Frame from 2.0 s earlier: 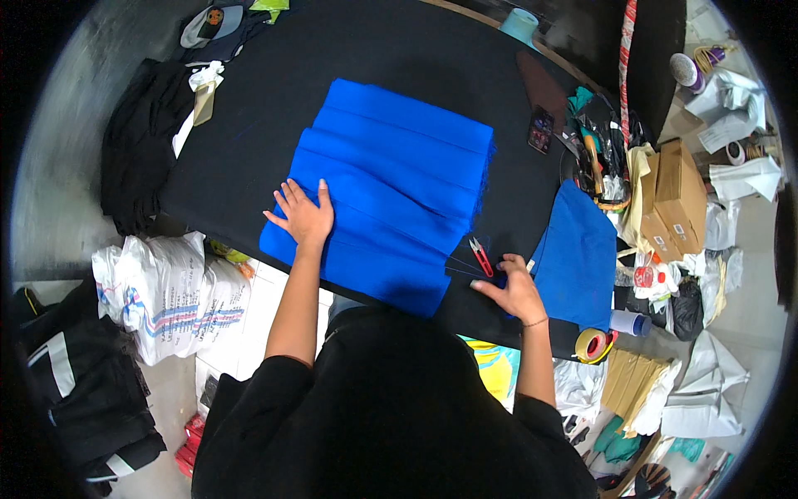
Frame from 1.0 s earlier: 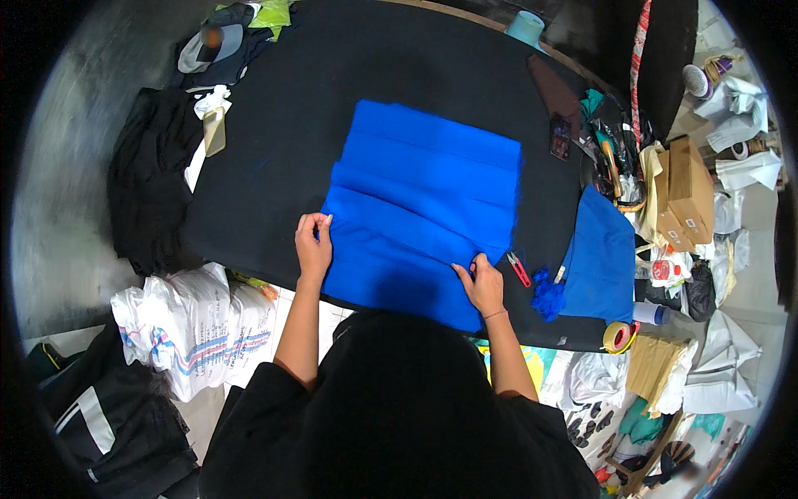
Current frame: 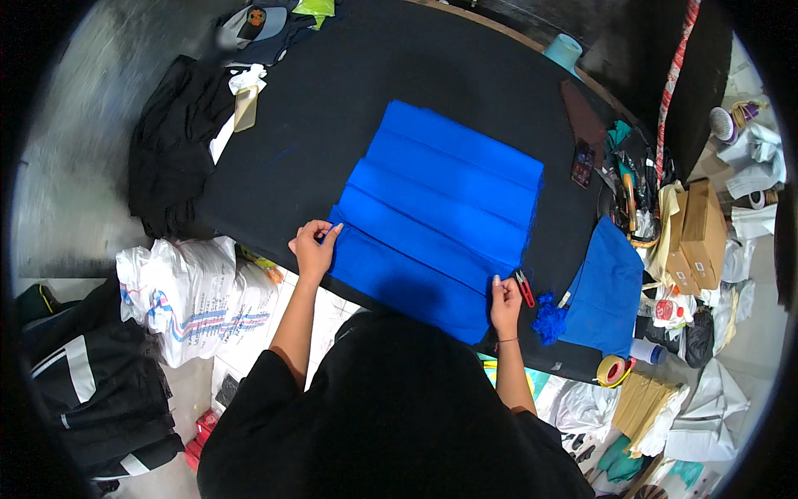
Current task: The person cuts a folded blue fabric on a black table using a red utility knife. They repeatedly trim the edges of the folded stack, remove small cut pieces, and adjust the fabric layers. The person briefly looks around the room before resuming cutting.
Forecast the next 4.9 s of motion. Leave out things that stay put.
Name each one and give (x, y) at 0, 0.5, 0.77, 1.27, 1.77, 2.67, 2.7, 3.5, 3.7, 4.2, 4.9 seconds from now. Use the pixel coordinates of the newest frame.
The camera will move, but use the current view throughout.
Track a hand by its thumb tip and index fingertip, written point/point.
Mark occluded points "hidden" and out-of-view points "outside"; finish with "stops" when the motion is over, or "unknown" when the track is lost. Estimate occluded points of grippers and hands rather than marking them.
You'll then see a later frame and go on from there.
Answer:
left hand: (340, 227)/(331, 231) (337, 226)/(332, 231) (347, 238)/(347, 240) (367, 240)/(363, 226) (393, 240)/(396, 213) unknown
right hand: (494, 278)/(497, 294) (461, 288)/(477, 295) (459, 288)/(476, 294) (475, 283)/(483, 295) (573, 294)/(562, 305) (515, 301)/(523, 300) (512, 304)/(520, 302) (574, 308)/(569, 310) (557, 321)/(555, 313) (553, 323)/(555, 315) (554, 343)/(568, 323)

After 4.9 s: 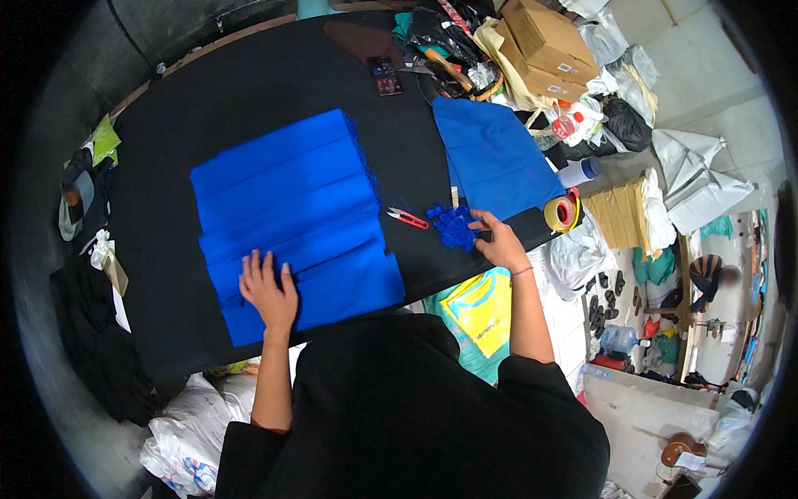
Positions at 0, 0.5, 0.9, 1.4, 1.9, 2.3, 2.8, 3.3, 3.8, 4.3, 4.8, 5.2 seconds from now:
red thread snips: (409, 218) (394, 214) (409, 223) (390, 232) (389, 238) (389, 238) (388, 240) (405, 261) (398, 277) (394, 276) (403, 235) (423, 238)
left hand: (286, 268)/(271, 252) (380, 281)/(370, 260) (386, 287)/(374, 266) (392, 285)/(376, 270) (392, 285)/(375, 271) (392, 290)/(375, 272) (389, 291)/(375, 272) (382, 292)/(380, 278) (375, 300)/(379, 291) (377, 301)/(381, 291) (372, 301)/(375, 281) (371, 304)/(374, 287)
right hand: (478, 239)/(476, 212) (399, 225)/(402, 213) (408, 227)/(410, 220) (385, 227)/(397, 239) (384, 226)/(393, 240) (383, 232)/(394, 244) (382, 235)/(393, 245) (402, 253)/(410, 267) (393, 267)/(402, 279) (390, 270)/(399, 279) (397, 240)/(408, 234) (385, 262)/(397, 274)

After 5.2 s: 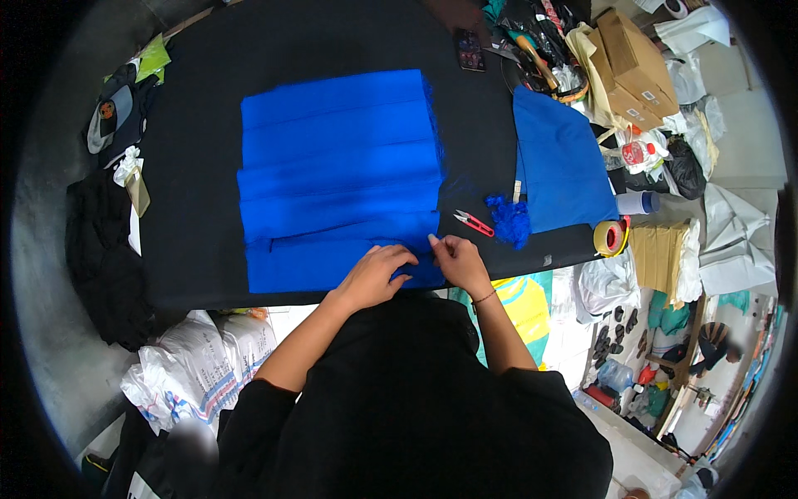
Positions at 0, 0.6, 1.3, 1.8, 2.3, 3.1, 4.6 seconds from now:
bright blue fabric strip: hidden hidden hidden hidden (352, 258) (333, 256) (373, 302)
red thread snips: (475, 223) (460, 227) (433, 259) (440, 276) (457, 215) (445, 261) (460, 321)
left hand: (407, 279)/(414, 262) (412, 284)/(419, 270) (411, 286)/(417, 272) (408, 286)/(418, 270) (275, 266)/(266, 265) (266, 247)/(254, 227) (324, 300)/(322, 282)
right hand: (432, 239)/(439, 254) (461, 235)/(464, 220) (442, 270)/(434, 254) (421, 285)/(431, 276) (435, 219)/(449, 226) (423, 259)/(429, 253) (429, 310)/(427, 304)

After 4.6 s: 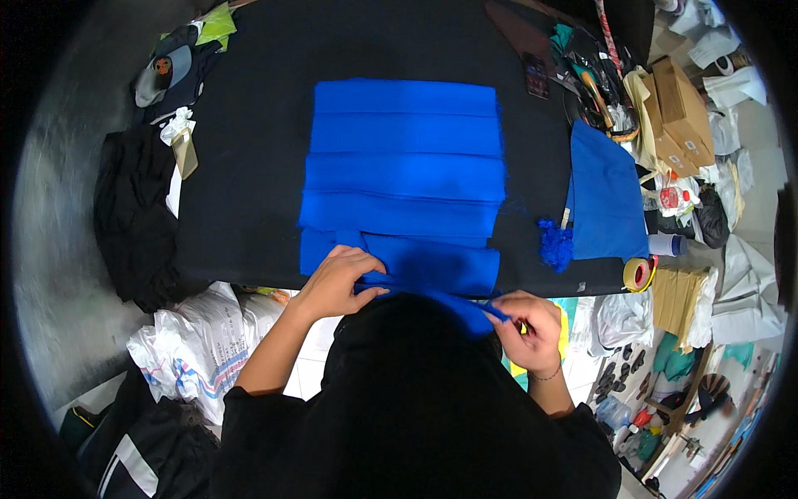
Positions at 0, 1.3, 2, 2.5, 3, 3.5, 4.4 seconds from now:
bright blue fabric strip: (436, 302) (541, 357) (465, 291) (409, 264) (404, 260) (402, 263) (401, 247)
red thread snips: (524, 328) (664, 461) (548, 301) (519, 269) (517, 268) (516, 275) (536, 251)
left hand: (380, 293)/(381, 275) (430, 317)/(440, 288) (354, 256)/(363, 252) (319, 234)/(310, 250) (312, 227)/(305, 241) (308, 222)/(299, 235) (278, 217)/(285, 211)
right hand: (494, 316)/(496, 309) (660, 416)/(667, 412) (620, 310)/(630, 302) (507, 261)/(510, 272) (496, 265)/(502, 270) (497, 266)/(504, 274) (510, 247)/(518, 256)

